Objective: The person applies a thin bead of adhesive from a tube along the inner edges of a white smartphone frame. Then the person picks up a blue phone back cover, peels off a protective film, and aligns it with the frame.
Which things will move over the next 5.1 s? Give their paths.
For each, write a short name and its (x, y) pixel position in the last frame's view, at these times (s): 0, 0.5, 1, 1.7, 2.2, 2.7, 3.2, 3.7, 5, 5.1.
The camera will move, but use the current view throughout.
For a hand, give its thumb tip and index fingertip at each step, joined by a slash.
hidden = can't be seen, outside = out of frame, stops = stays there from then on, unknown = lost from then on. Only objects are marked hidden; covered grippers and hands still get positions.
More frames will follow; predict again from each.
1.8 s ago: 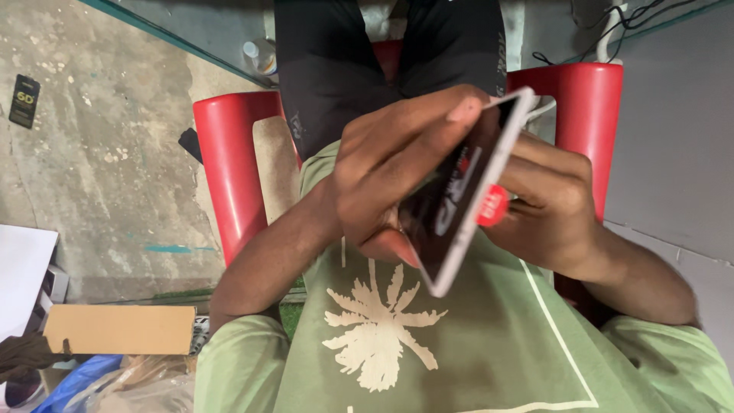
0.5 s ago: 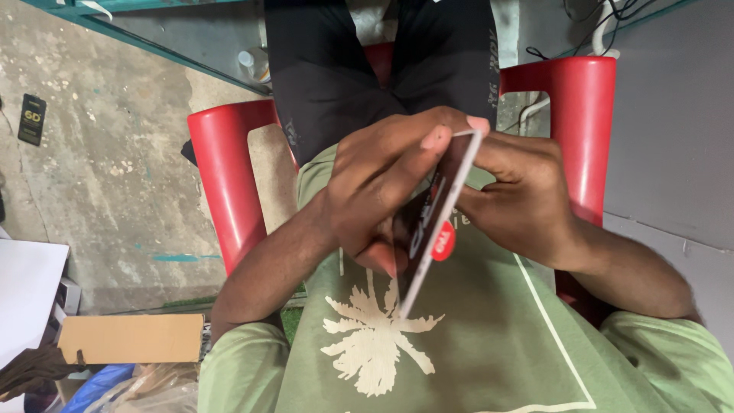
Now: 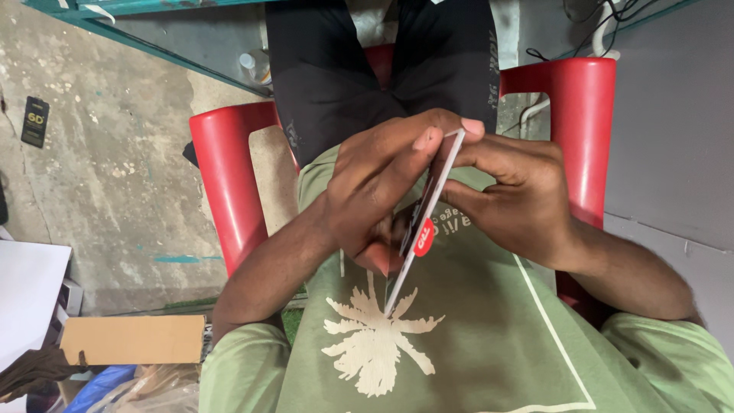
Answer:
phone display panel with blue film and red tab: (422, 220) (421, 224) (402, 220) (394, 213) (374, 179) (372, 141) (373, 143) (388, 146) (422, 134) (423, 134)
left hand: (380, 280)/(435, 134) (397, 278)/(432, 142) (387, 285)/(421, 138) (375, 278)/(416, 135) (361, 179)/(429, 107) (355, 265)/(406, 86) (348, 266)/(414, 83) (370, 268)/(389, 70) (374, 247)/(410, 77) (372, 244)/(410, 78)
right hand: (435, 181)/(434, 159) (436, 182)/(436, 159) (429, 190)/(430, 171) (430, 195)/(431, 177) (419, 217)/(429, 187) (407, 234)/(417, 200) (404, 234)/(418, 196) (407, 226)/(416, 216) (418, 226)/(423, 213) (420, 226)/(425, 213)

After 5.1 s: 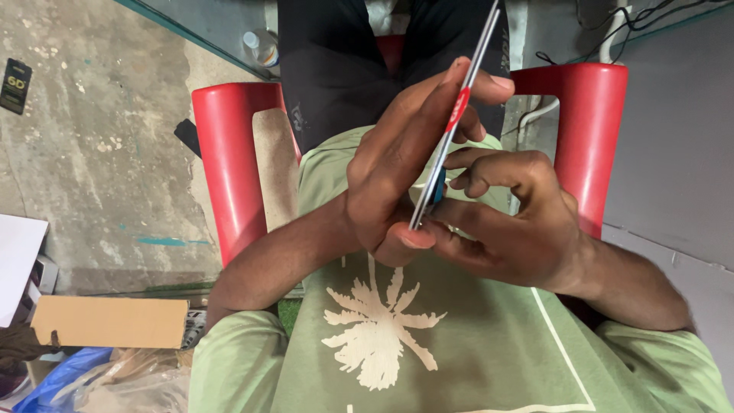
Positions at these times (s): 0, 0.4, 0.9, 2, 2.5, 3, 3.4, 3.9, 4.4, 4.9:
phone display panel with blue film and red tab: (451, 126) (449, 123) (460, 124) (434, 129) (401, 142) (380, 165) (378, 176) (375, 193) (398, 185) (393, 175)
left hand: (404, 231)/(448, 65) (405, 235)/(447, 58) (418, 241)/(456, 59) (408, 241)/(435, 64) (390, 258)/(440, 86) (423, 204)/(458, 101) (428, 219)/(458, 102) (388, 292)/(438, 132) (391, 285)/(441, 126) (379, 273)/(423, 175)
right hand: (432, 222)/(440, 208) (431, 226)/(438, 212) (430, 224)/(440, 213) (429, 221)/(445, 204) (424, 222)/(437, 200) (418, 223)/(443, 213) (430, 217)/(447, 201) (442, 211)/(448, 178) (440, 204)/(451, 178) (437, 198)/(437, 176)

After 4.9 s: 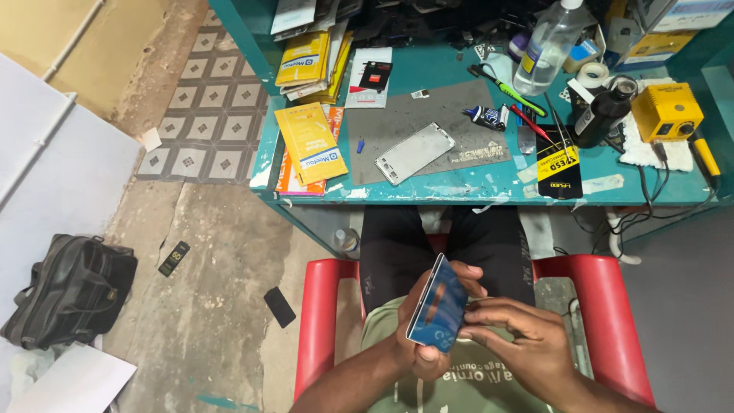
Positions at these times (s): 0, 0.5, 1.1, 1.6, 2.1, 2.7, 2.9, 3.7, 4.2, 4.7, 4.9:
phone display panel with blue film and red tab: (438, 305) (439, 304) (437, 302) (435, 295) (427, 303) (391, 285) (389, 281) (391, 295) (387, 302) (383, 304) (384, 307)
left hand: (425, 354)/(454, 297) (428, 354)/(459, 282) (427, 351)/(457, 272) (416, 334)/(458, 257) (398, 346)/(444, 265) (365, 338)/(421, 250) (357, 333)/(420, 247) (363, 341)/(426, 252) (354, 348)/(421, 256) stops
right hand: (472, 336)/(471, 317) (471, 332)/(473, 314) (471, 334)/(472, 315) (477, 330)/(479, 309) (468, 322)/(476, 304) (452, 318)/(462, 301) (450, 310)/(460, 297) (453, 314)/(466, 304) (451, 319)/(465, 307) stops

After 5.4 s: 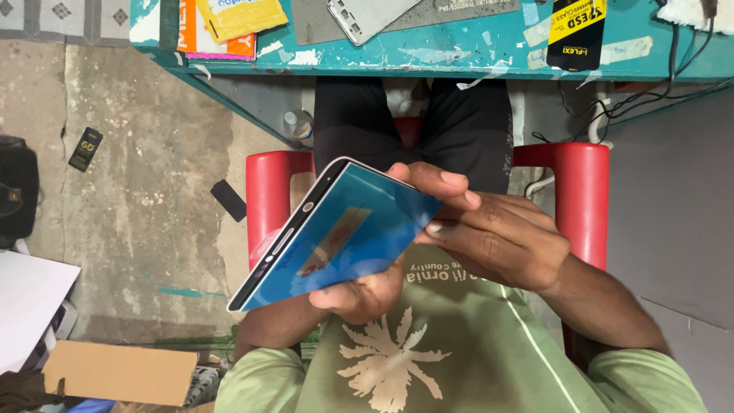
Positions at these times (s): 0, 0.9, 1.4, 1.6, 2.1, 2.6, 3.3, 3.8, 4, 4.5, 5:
phone display panel with blue film and red tab: (341, 236) (341, 241) (337, 245) (333, 231) (330, 232) (329, 239) (333, 248) (333, 254) stops
left hand: (304, 301)/(392, 170) (310, 297)/(394, 173) (310, 308)/(329, 224) (304, 293)/(318, 187) (309, 294)/(391, 164) (301, 304)/(382, 159) (302, 309)/(388, 180) (302, 317)/(392, 184) (303, 316)/(396, 180) (303, 317)/(391, 184) (312, 316)/(397, 182)
right hand: (429, 231)/(428, 222) (428, 233)/(429, 222) (428, 236)/(433, 223) (429, 231)/(439, 215) (419, 244)/(449, 223) (414, 239)/(443, 222) (422, 240)/(438, 226) (420, 242)/(443, 224) (420, 241)/(441, 223) (427, 241)/(441, 225) (428, 248)/(423, 222)

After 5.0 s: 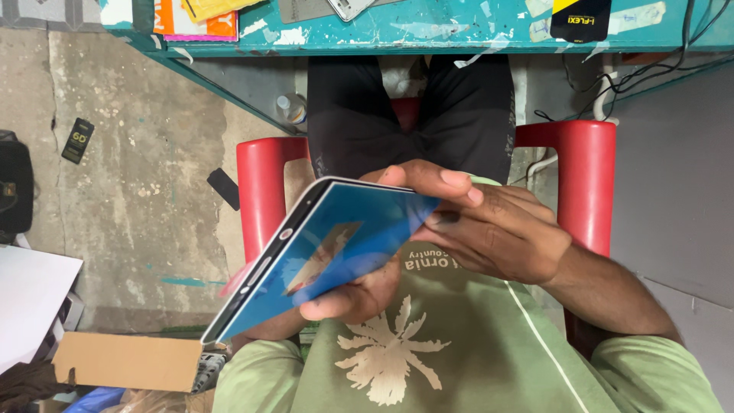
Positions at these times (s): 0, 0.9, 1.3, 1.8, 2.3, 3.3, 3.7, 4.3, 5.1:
phone display panel with blue film and red tab: (326, 252) (321, 258) (321, 258) (326, 258) (308, 143) (413, 67) (335, 70) (295, 91) (192, 107)
yellow Meetou padded envelope: (219, 7) (219, 7) (219, 7) (219, 7) (219, 7) (219, 7) (219, 7) (219, 7) outside
left hand: (301, 312)/(385, 170) (295, 323)/(376, 181) (299, 315)/(383, 178) (307, 320)/(390, 184) (268, 233)/(380, 98) (359, 67)/(448, 51) (287, 68)/(368, 56) (248, 99)/(327, 75) (150, 143)/(233, 76)
right hand: (424, 236)/(419, 210) (443, 242)/(434, 224) (444, 241)/(426, 221) (430, 242)/(432, 223) (450, 227)/(453, 203) (481, 157)/(468, 138) (439, 17)/outside outside (202, 28)/outside

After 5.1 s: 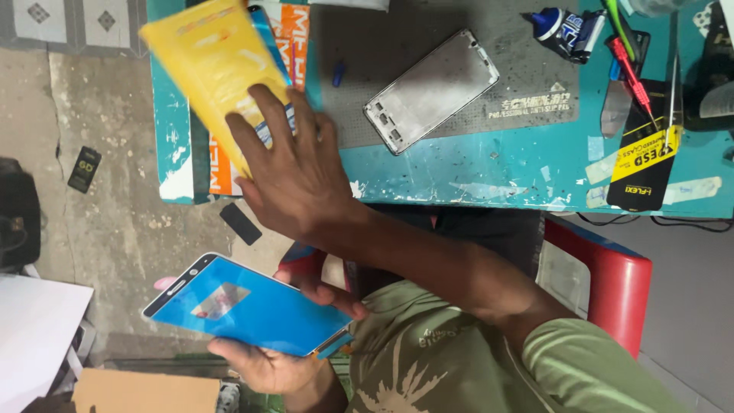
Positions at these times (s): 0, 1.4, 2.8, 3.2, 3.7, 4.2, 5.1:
phone display panel with blue film and red tab: (247, 307) (520, 154) (575, 133) (568, 124) (562, 142) (563, 149) (561, 154)
yellow Meetou padded envelope: (224, 80) (562, 123) (554, 115) (598, 157) stops
left hand: (206, 347)/(287, 271) (485, 153)/(528, 179) (556, 174)/(539, 142) (523, 198)/(530, 164) (508, 227)/(512, 222) (517, 228)/(523, 222) (518, 229)/(525, 222)
right hand: (244, 183)/(230, 114) (579, 207)/(595, 188) (578, 207)/(604, 160) (574, 190)/(615, 134) (558, 228)/(566, 209) (546, 225)/(552, 209) (545, 225)/(546, 206)

